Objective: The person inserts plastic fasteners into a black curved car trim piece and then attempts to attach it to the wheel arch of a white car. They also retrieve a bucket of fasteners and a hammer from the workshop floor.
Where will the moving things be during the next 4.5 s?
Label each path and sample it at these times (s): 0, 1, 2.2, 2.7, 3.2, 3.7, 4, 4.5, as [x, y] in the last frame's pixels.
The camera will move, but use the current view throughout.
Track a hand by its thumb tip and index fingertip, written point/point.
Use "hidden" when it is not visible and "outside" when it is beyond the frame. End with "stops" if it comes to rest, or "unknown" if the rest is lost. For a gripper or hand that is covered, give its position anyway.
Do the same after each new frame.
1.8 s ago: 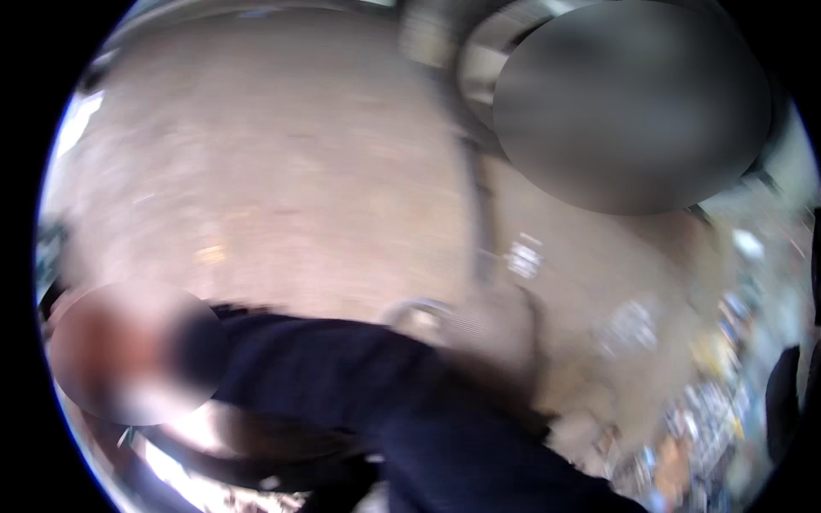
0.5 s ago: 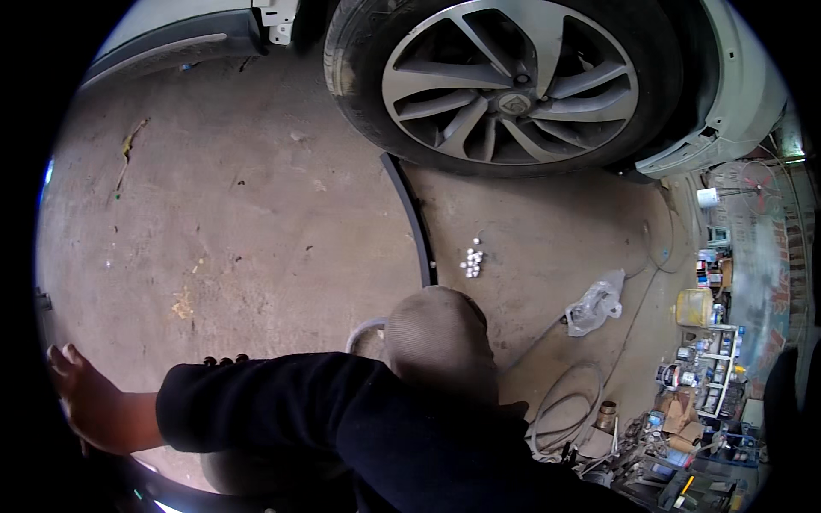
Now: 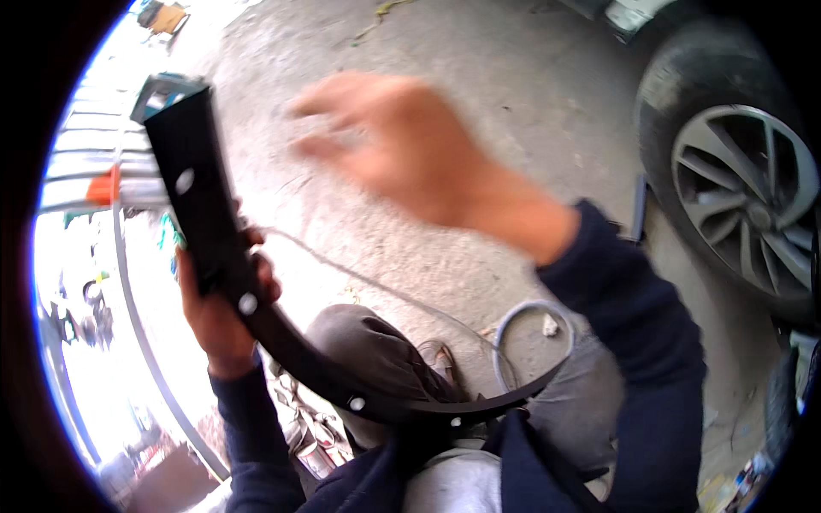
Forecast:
black curved wheel arch trim: [398, 413] [688, 361] [453, 325] [485, 337] stops
left hand: [179, 259]/[226, 220] [230, 137]/[262, 133] [288, 199]/[300, 201] [312, 249]/[316, 250] [344, 223]/[343, 222] [345, 198]/[346, 193] [439, 108]/[443, 108] [615, 294]/[622, 309]
right hand: [299, 166]/[303, 137] [609, 271]/[612, 274] [631, 288]/[635, 289] [642, 297]/[658, 294] [630, 303]/[636, 307] [625, 304]/[633, 308] [618, 306]/[627, 306] [627, 306]/[629, 311]

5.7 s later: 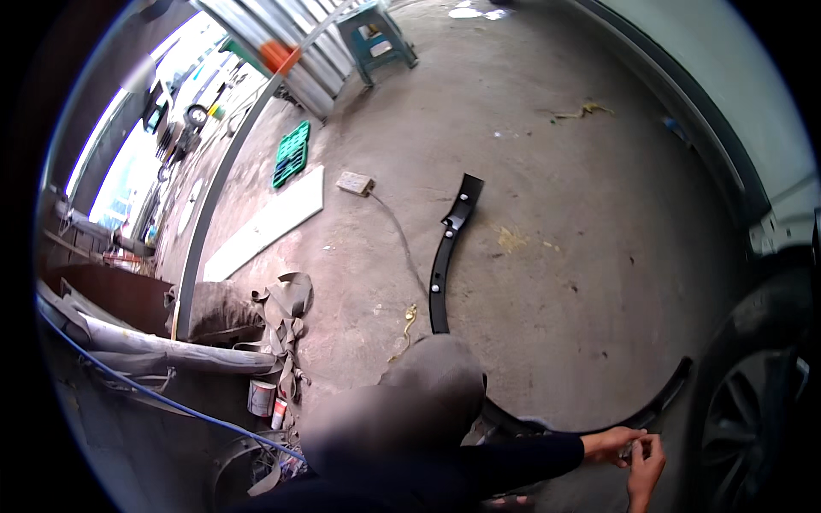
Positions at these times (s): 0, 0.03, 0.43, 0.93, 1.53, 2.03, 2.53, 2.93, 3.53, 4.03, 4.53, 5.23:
bunch of white plastic clips: [629, 450] [625, 450] [551, 448] [343, 390] [142, 245] [149, 146] [140, 134] [153, 158] [138, 192] [132, 206] [126, 239] [125, 273]
left hand: [635, 429]/[632, 447] [641, 422]/[639, 441] [663, 439]/[659, 464] [328, 438]/[352, 473] [161, 221]/[153, 238] [164, 135]/[159, 140] [152, 126]/[146, 130] [164, 150]/[158, 154] [146, 174]/[143, 174] [135, 205]/[134, 205] [128, 241]/[128, 239] [126, 277]/[126, 274]
right hand: [635, 443]/[635, 445] [635, 436]/[636, 438] [641, 470]/[650, 458] [313, 484]/[328, 481] [268, 259]/[280, 268] [262, 181]/[266, 185] [240, 182]/[244, 185] [248, 181]/[249, 184] [219, 142]/[223, 142] [192, 188]/[197, 186] [152, 229]/[155, 229] [144, 252]/[146, 251]

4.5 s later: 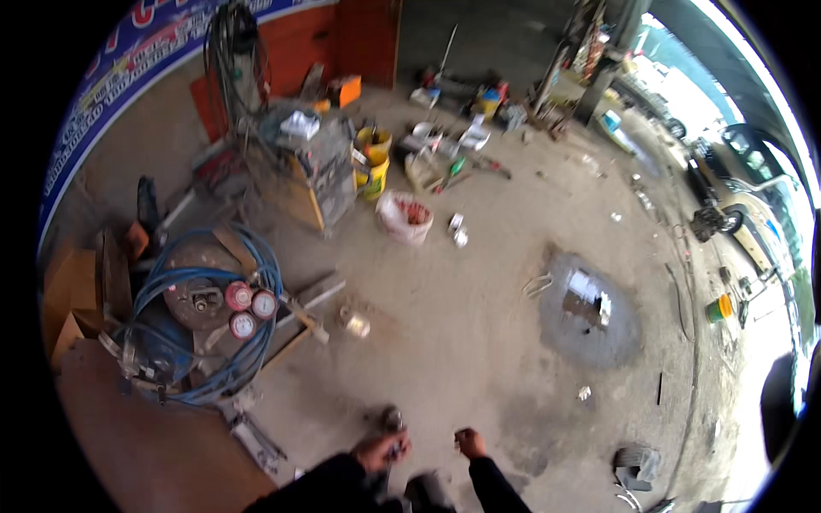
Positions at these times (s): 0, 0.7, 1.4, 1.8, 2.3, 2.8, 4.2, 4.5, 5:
bunch of white plastic clips: [394, 451] [427, 230] [413, 218] [418, 218] [414, 221] [414, 227] hidden hidden hidden
left hand: [405, 429]/[402, 445] [423, 219]/[429, 227] [411, 213]/[417, 217] [414, 212]/[420, 217] [412, 216]/[415, 219] [409, 222]/[412, 228] [462, 175]/[450, 179] [475, 176]/[460, 174] [472, 161]/[457, 161]
right hand: [455, 436]/[455, 438] [483, 286]/[486, 290] [479, 242]/[477, 234] [481, 237]/[479, 232] [481, 234]/[479, 229] [480, 233]/[479, 229] [489, 212]/[489, 216] [488, 193]/[491, 199] [471, 162]/[470, 165]

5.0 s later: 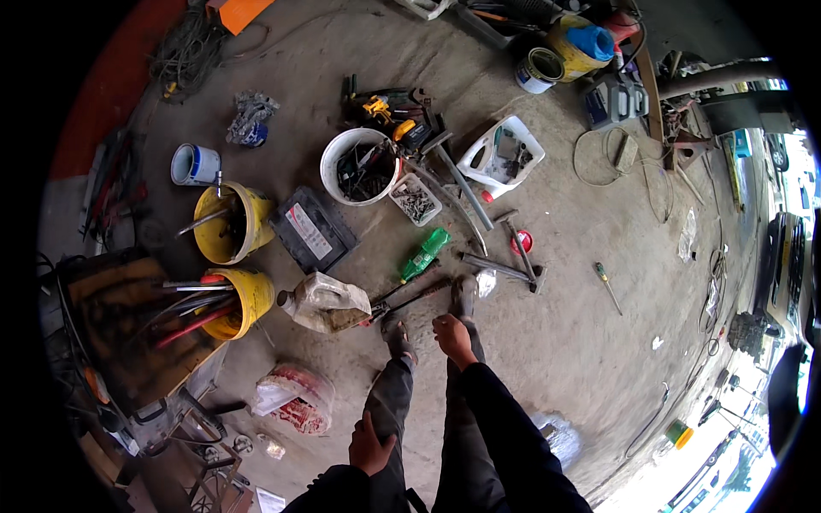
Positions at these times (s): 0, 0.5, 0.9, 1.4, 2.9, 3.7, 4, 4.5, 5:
left hand: [394, 437]/[366, 411] [430, 430]/[398, 413] [434, 427]/[401, 411] [431, 426]/[399, 411] [431, 422]/[401, 410] [426, 417]/[402, 410] [421, 410]/[396, 403] [428, 394]/[404, 386] [475, 358]/[446, 359]
right hand: [435, 326]/[434, 326] [444, 317]/[448, 320] [472, 307]/[473, 314] [471, 317]/[469, 325] [468, 301]/[469, 308] [481, 360]/[484, 357] [485, 386]/[489, 380] [522, 291]/[520, 294] [518, 184]/[519, 180]

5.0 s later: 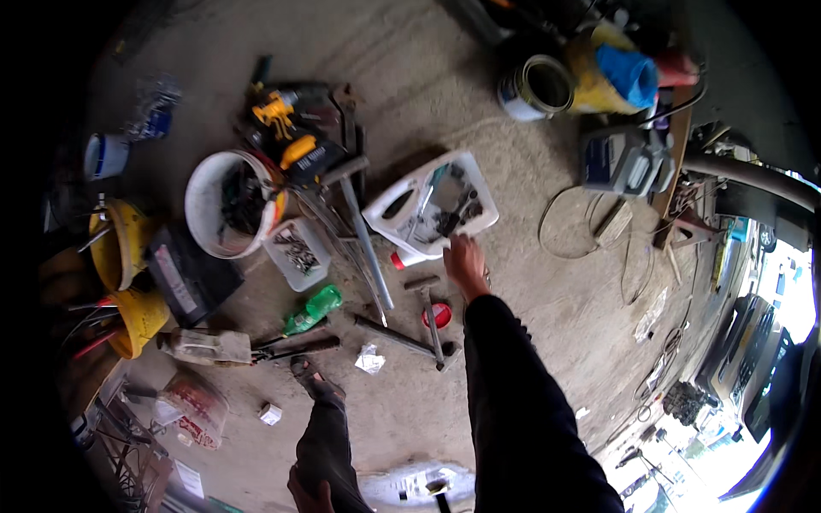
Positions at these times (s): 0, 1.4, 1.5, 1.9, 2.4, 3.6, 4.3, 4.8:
left hand: [324, 482]/[298, 467] [347, 472]/[312, 457] unknown
right hand: [445, 250]/[449, 244] [447, 228]/[451, 220] [444, 230]/[448, 222] [432, 235]/[434, 235] [454, 272]/[453, 268] [401, 264]/[410, 261] [557, 347]/[560, 345] [816, 291]/[813, 290]

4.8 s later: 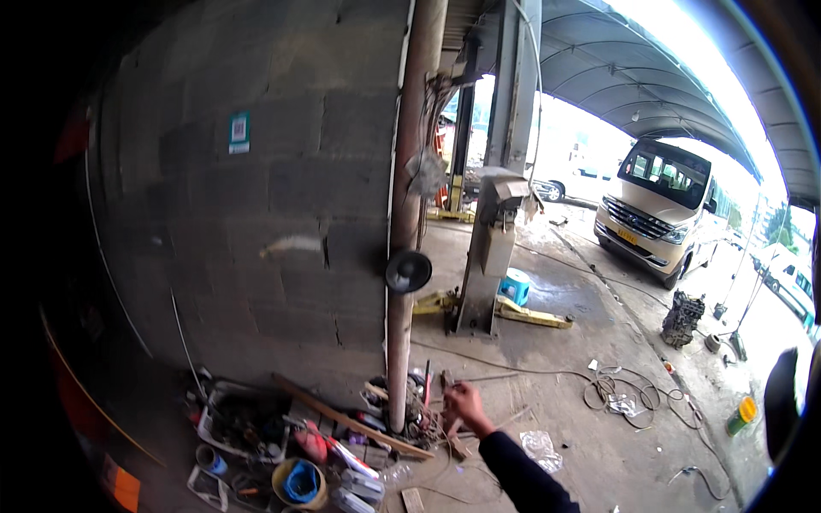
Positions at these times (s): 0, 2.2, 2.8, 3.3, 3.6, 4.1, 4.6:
left hand: [329, 484]/[325, 480] outside outside unknown
right hand: [445, 390]/[447, 391] [420, 437]/[417, 435] outside outside unknown

